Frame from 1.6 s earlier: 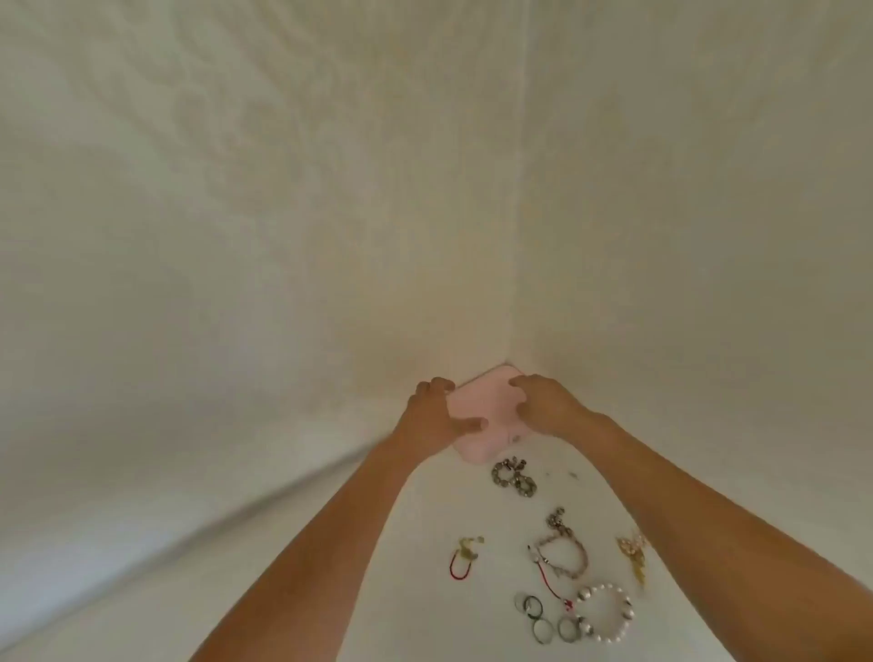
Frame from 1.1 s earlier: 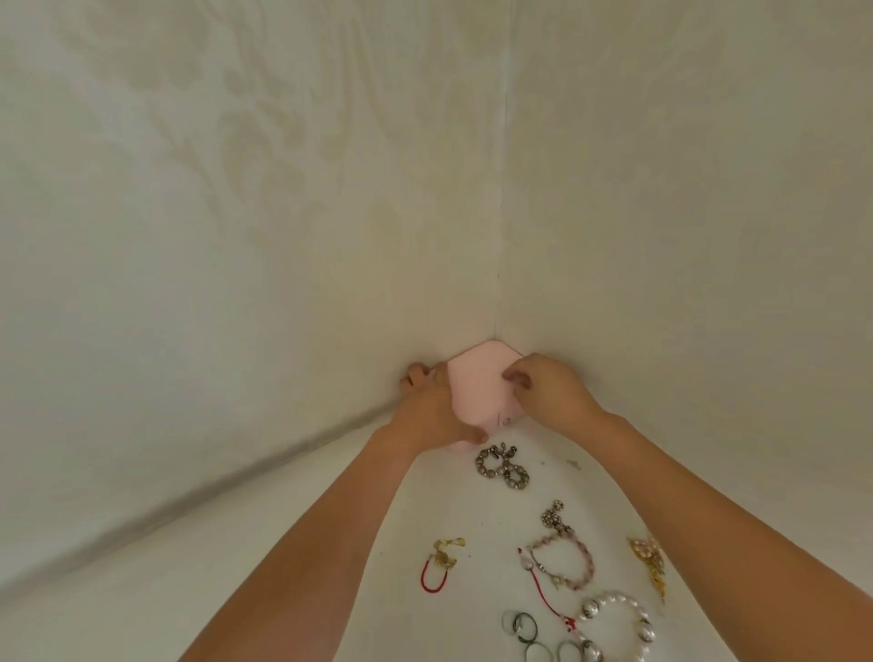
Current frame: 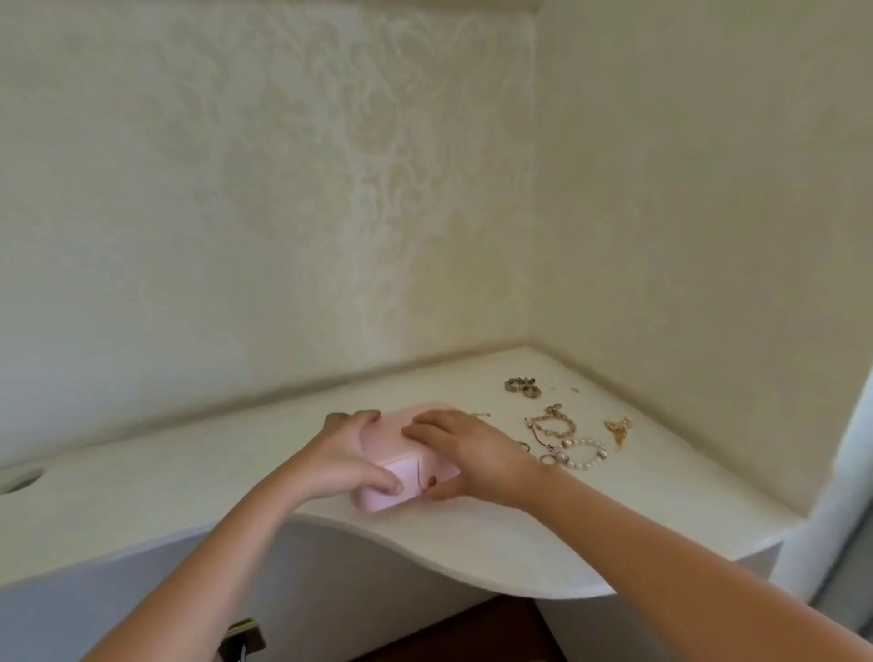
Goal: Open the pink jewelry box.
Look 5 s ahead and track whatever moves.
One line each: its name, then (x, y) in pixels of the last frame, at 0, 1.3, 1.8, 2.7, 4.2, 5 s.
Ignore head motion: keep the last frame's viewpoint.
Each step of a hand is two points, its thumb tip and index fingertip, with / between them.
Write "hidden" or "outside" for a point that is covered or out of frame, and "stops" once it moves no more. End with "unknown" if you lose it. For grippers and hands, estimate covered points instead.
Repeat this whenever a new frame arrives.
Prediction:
pink jewelry box: (402, 457) (417, 437) (407, 448) (417, 468) (424, 469) (418, 451)
left hand: (400, 484)/(381, 409) (420, 481)/(394, 426) (374, 403)/(374, 413) (321, 382)/(352, 391) (369, 383)/(368, 396) (369, 377)/(368, 361)
right hand: (422, 491)/(406, 423) (439, 452)/(413, 430) (411, 375)/(411, 360) (368, 359)/(363, 363) (388, 416)/(416, 417) (400, 398)/(418, 354)

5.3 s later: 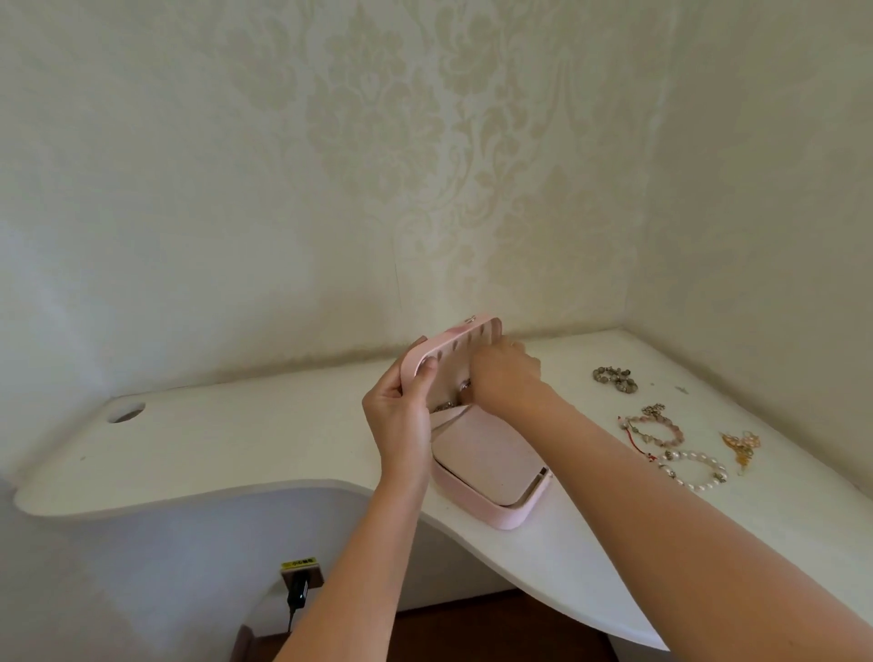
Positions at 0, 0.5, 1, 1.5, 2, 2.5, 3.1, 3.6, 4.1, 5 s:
pink jewelry box: (480, 444) (466, 443) (467, 440) (428, 433) (447, 443) (455, 459) (463, 468) (455, 433) (389, 401) (395, 399)
tangled silver chain bunch with oval charm: hidden hidden (471, 359) (498, 385) stops
long silver chain necklace: hidden hidden hidden hidden hidden hidden hidden (452, 359) (483, 390) (500, 432)
left hand: (432, 362)/(432, 344) (417, 374)/(420, 360) (406, 368)/(413, 355) (365, 374)/(371, 363) (381, 374)/(390, 372) (403, 389)/(400, 365) (403, 384)/(401, 366) (379, 380)/(380, 362) (329, 357)/(331, 354) (482, 444)/(498, 428)
right hand: (466, 384)/(484, 343) (449, 404)/(463, 395) (475, 358)/(488, 363) (496, 376)/(502, 378) (409, 379)/(431, 392) (400, 432)/(404, 414) (415, 429)/(420, 442) (445, 346)/(439, 347) (481, 388)/(477, 390) (491, 429)/(493, 443)

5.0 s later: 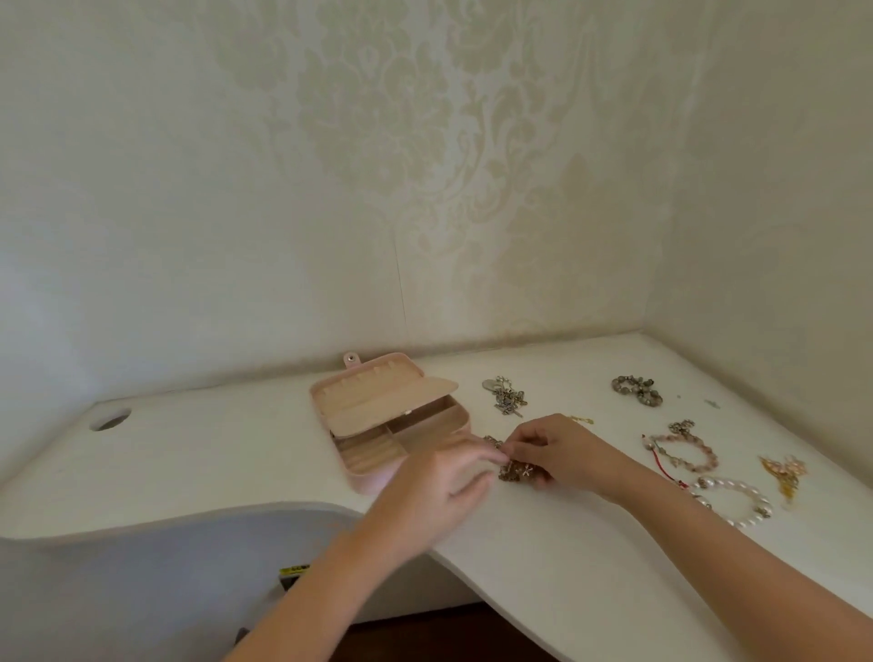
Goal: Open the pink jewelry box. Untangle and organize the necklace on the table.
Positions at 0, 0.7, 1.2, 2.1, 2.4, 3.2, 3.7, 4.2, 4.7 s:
thin gold necklace: hidden hidden hidden (530, 433) (527, 416) (555, 371) (677, 428) (685, 427) (613, 325)
long silver chain necklace: (516, 468) (511, 478) (537, 480) (516, 485) stops
left hand: (492, 470)/(510, 452) (536, 489)/(539, 443) (513, 503)/(495, 443) (496, 421)/(500, 449) (496, 417)/(491, 440) (446, 400)/(451, 419) (482, 405)/(468, 416) (659, 374)/(649, 373) (538, 380)/(543, 401)
right hand: (502, 449)/(503, 464) (525, 480)/(511, 478) (564, 472)/(563, 461) (559, 443)/(545, 433) (547, 410)/(557, 447) (651, 360)/(629, 353) (679, 343)/(646, 333) (618, 324)/(627, 354) (667, 188)/(661, 215)

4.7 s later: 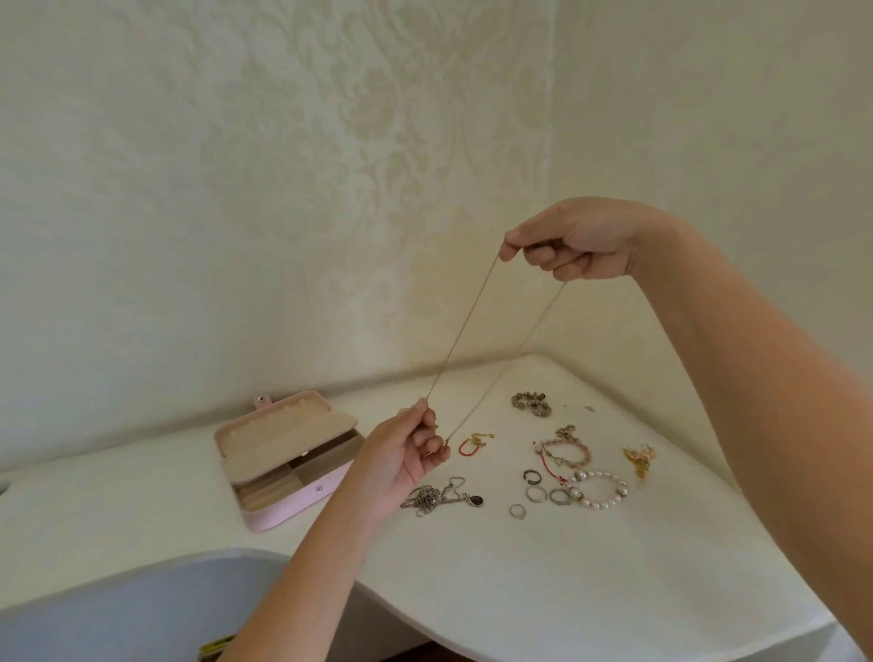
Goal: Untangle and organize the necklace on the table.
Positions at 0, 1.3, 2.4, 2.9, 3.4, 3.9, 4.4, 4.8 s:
tangled silver chain bunch with oval charm: (418, 420) (418, 420) (443, 451) stops
thin gold necklace: (477, 348) (428, 392) (436, 391) stops
silver necklace with teardrop pendant: (461, 494) (461, 494) (461, 494) (461, 494) (465, 498) (487, 471) (507, 386) (572, 342)
left hand: (428, 401)/(433, 419) (367, 401)/(370, 398) (432, 476)/(423, 438) (425, 464)/(410, 435) (413, 520)/(401, 473) (408, 511)/(386, 472) stops
right hand: (507, 238)/(505, 259) (475, 364)/(478, 364) (481, 450)/(472, 450) (477, 448)/(470, 441) (496, 508)/(497, 498) (543, 448)/(528, 458) (564, 323)/(559, 327) (564, 271)/(558, 280)

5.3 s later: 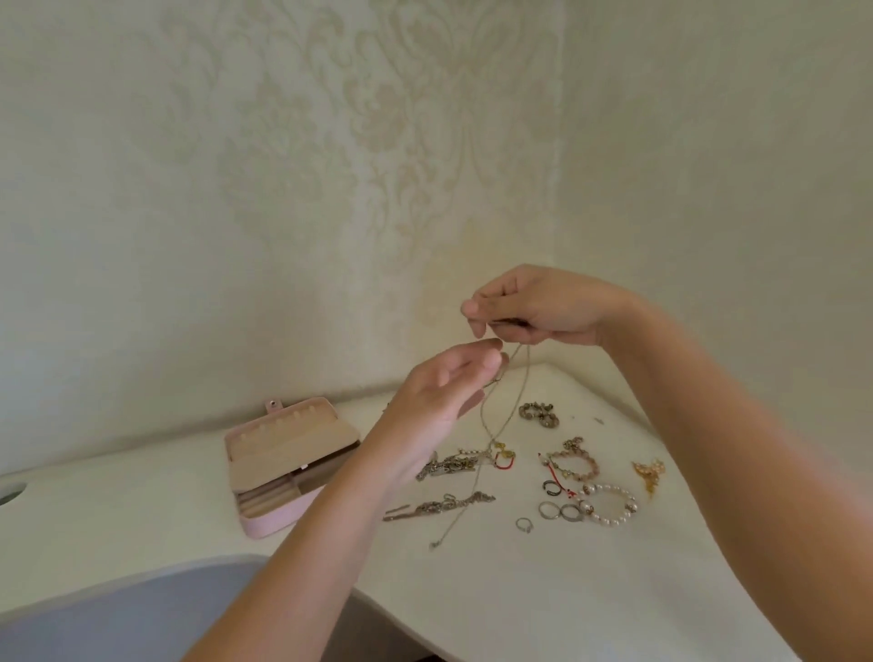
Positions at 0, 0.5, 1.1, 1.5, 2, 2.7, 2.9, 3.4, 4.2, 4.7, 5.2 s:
silver necklace with teardrop pendant: (498, 416) (514, 436) (481, 420) (461, 461) (440, 469) (443, 391) (442, 397) (499, 398) (438, 506) (497, 551) (476, 524)
left hand: (504, 356)/(510, 350) (508, 387)/(502, 382) (420, 449)/(422, 477) (346, 463)/(367, 474) (309, 408)/(326, 412) (248, 402)/(254, 410) (238, 400)/(247, 396) (287, 392)/(289, 394) (398, 415)/(394, 412) (442, 423)/(457, 415) (440, 426)/(451, 425)
right hand: (461, 308)/(479, 337) (465, 371)/(474, 385) (508, 404)/(512, 420) (570, 487)/(571, 487) (575, 471)/(568, 481) (576, 388)/(569, 394) (566, 379)/(571, 382) (557, 270)/(553, 268) (459, 377)/(451, 369) (439, 399)/(435, 393) (445, 417)/(447, 416)

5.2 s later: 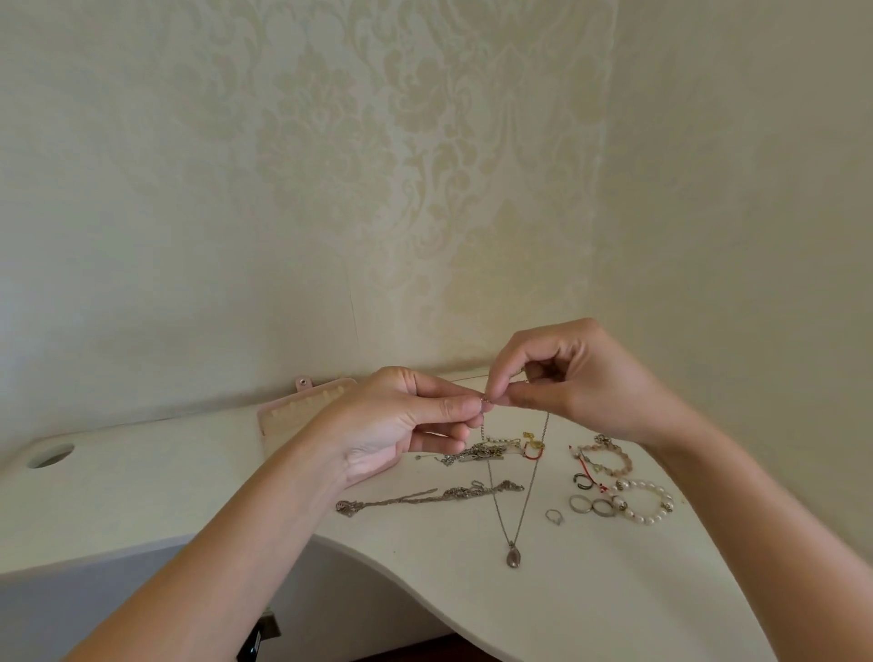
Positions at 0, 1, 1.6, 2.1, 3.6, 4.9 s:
left hand: (482, 411)/(492, 411) (463, 441)/(468, 448) (460, 432)/(468, 438) (459, 422)/(464, 411) (477, 405)/(477, 409) (474, 406)/(467, 411)
right hand: (487, 403)/(491, 401) (466, 437)/(460, 435) (468, 423)/(463, 417) (481, 409)/(474, 405) (485, 409)/(480, 408) (484, 426)/(479, 427)

